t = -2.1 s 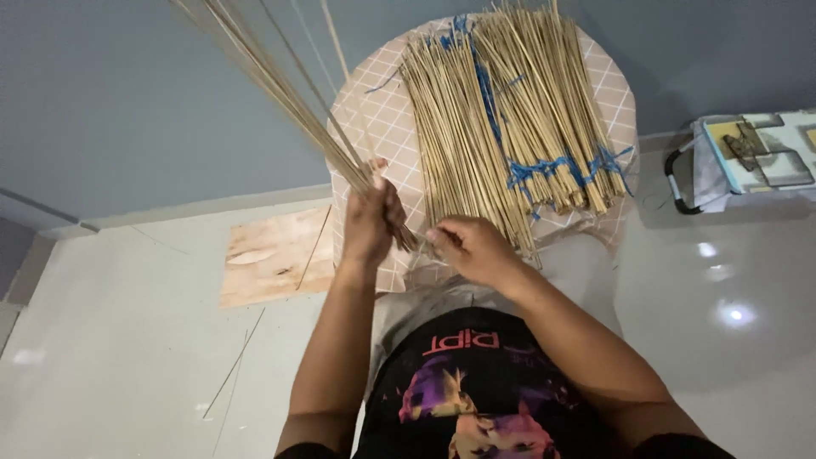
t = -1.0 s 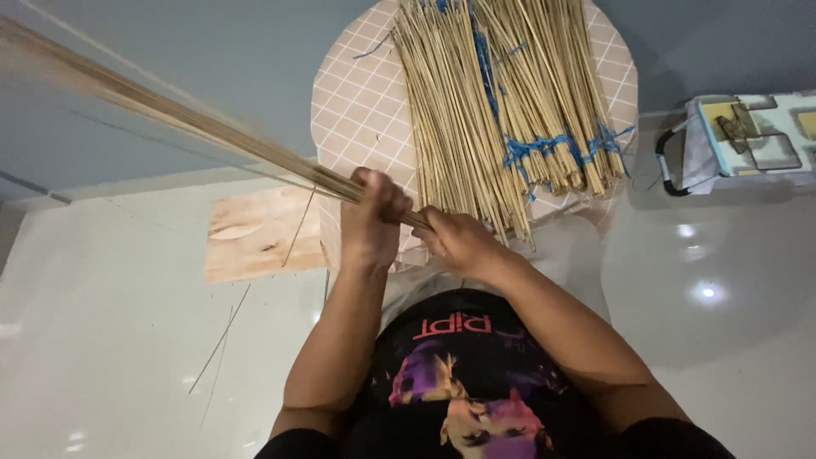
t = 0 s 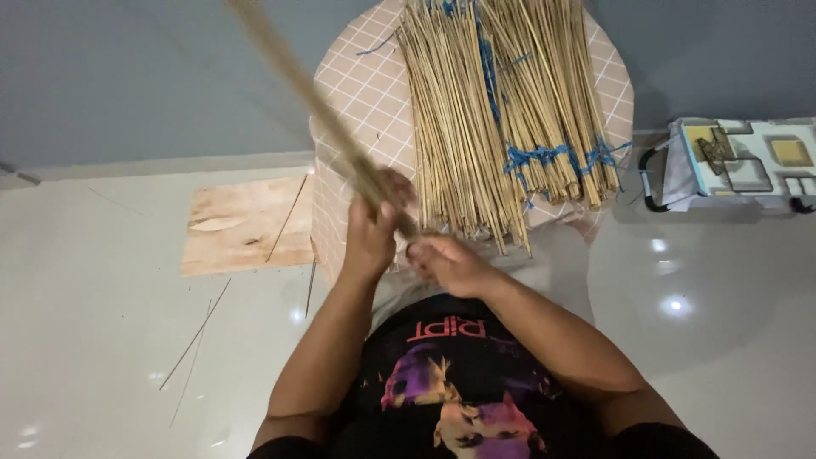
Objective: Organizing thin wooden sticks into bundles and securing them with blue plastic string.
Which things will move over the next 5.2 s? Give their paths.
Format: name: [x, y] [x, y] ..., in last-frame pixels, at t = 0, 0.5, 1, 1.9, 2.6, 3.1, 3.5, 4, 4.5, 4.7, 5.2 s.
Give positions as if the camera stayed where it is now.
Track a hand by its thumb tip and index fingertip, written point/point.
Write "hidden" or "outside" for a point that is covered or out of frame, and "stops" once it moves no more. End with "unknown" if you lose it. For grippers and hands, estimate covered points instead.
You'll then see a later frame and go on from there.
small bundle of thin wooden sticks: [331, 125] [314, 267] [311, 226] [316, 231] [317, 230] [316, 226] [315, 229] [311, 233] [459, 164] [457, 158] [457, 169]
short piece of blue plastic string: hidden hidden hidden hidden hidden hidden outside outside [463, 115] [492, 173] [468, 198]
left hand: [400, 198]/[404, 190] [432, 243]/[422, 243] [394, 176]/[388, 177] [400, 191]/[395, 193] [402, 187]/[397, 185] [402, 185]/[394, 186] [401, 187]/[392, 186] [394, 186]/[390, 184] [460, 172]/[457, 190] [457, 172]/[467, 129] [456, 178]/[468, 192]
right hand: [413, 244]/[421, 266] [447, 237]/[458, 230] [508, 76]/[501, 71] [481, 28]/[491, 25] [495, 32]/[498, 34] [485, 36]/[491, 38] outside outside [478, 116]/[468, 111] [494, 163]/[485, 158] [491, 227]/[474, 222]

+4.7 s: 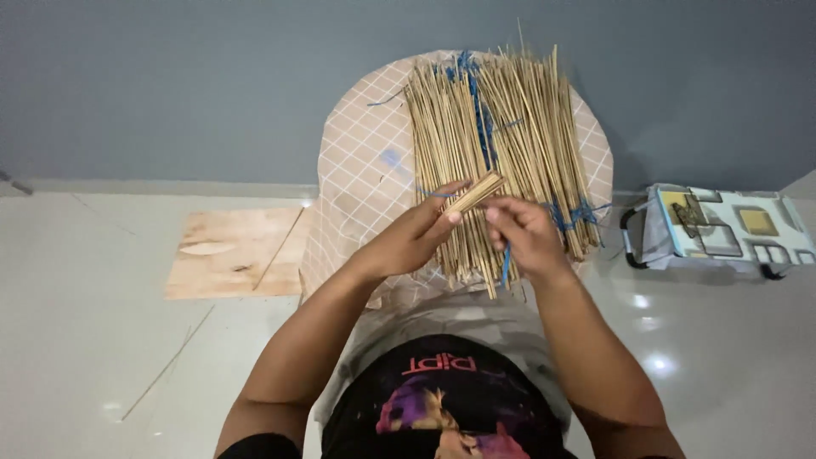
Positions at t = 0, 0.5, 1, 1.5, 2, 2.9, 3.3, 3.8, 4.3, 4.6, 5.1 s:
small bundle of thin wooden sticks: [462, 204] [461, 214] [341, 318] [332, 288] [329, 309] [460, 173] [462, 180] stops
short piece of blue plastic string: [491, 219] [470, 241] [461, 279] [445, 264] [429, 250] [470, 278] [474, 258] [458, 249] [456, 254] [459, 267] [460, 278]
left hand: [461, 217]/[471, 178] [462, 222]/[470, 235] [439, 312]/[458, 274] [427, 289]/[427, 286] [434, 268]/[431, 275] [477, 284]/[490, 268] [454, 280]/[464, 253] [455, 263]/[459, 253] [459, 265]/[459, 260] [453, 277]/[458, 256] [454, 282]/[454, 269]
right hand: [493, 209]/[484, 205] [489, 269]/[473, 263] [467, 254]/[461, 248] [478, 267]/[463, 261] [453, 274]/[440, 265] [472, 278]/[469, 288] [461, 273]/[465, 274] [467, 260]/[459, 258] [463, 260]/[460, 262] [465, 261]/[462, 259] [473, 269]/[457, 261]

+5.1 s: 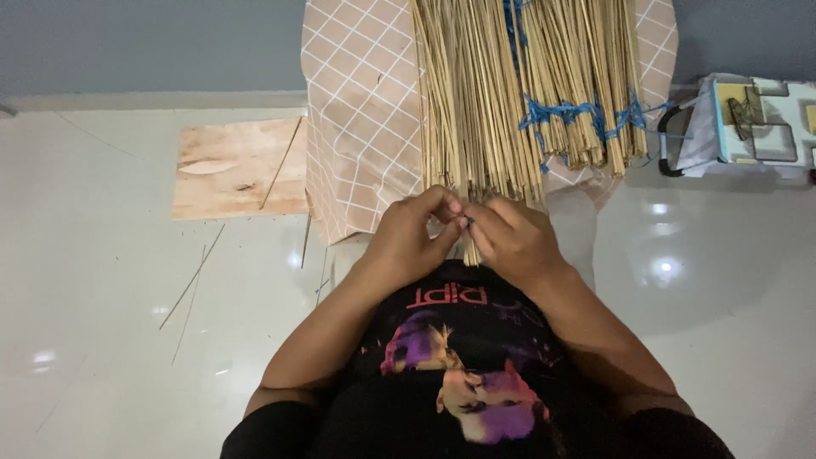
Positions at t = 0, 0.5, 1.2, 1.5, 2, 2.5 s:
small bundle of thin wooden sticks: [469, 105] [469, 107] [469, 102] [466, 103] [401, 108] [276, 5]
short piece of blue plastic string: [467, 222] [470, 213] [474, 199] [474, 216] [446, 233] [388, 129]
left hand: [461, 227]/[460, 213] [466, 223]/[470, 214] [429, 200]/[436, 201] [456, 215]/[461, 212] [433, 173]/[437, 176] [361, 78]/[367, 116]
right hand: [482, 212]/[464, 203] [479, 220]/[468, 209] [510, 200]/[504, 195] [474, 227]/[483, 192] [450, 263]/[460, 229] [455, 257]/[453, 226]

